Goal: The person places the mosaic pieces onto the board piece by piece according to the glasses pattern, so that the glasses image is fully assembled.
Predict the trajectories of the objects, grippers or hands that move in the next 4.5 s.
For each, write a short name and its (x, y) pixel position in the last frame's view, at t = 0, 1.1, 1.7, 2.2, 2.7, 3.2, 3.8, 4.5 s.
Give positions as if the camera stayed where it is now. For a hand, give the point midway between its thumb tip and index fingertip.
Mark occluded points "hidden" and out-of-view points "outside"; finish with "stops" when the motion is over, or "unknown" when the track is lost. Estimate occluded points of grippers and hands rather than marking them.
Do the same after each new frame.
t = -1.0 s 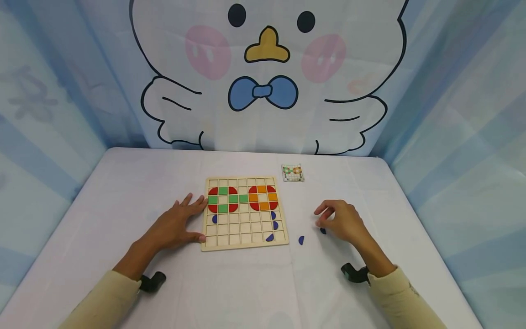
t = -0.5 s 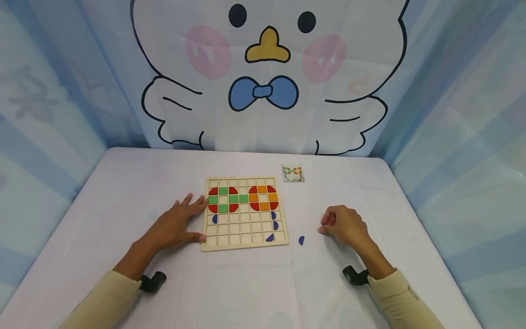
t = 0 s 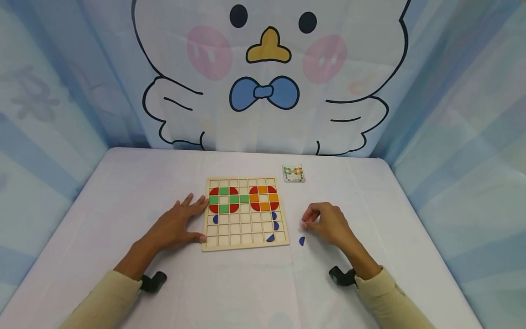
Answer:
blue semicircle mosaic piece: (302, 241) (302, 241) (302, 241) (302, 241) (302, 241) (301, 240) (301, 239) (269, 238)
right hand: (304, 222) (222, 225) (216, 227) (232, 223) (276, 222) (301, 236) (301, 241) (272, 238)

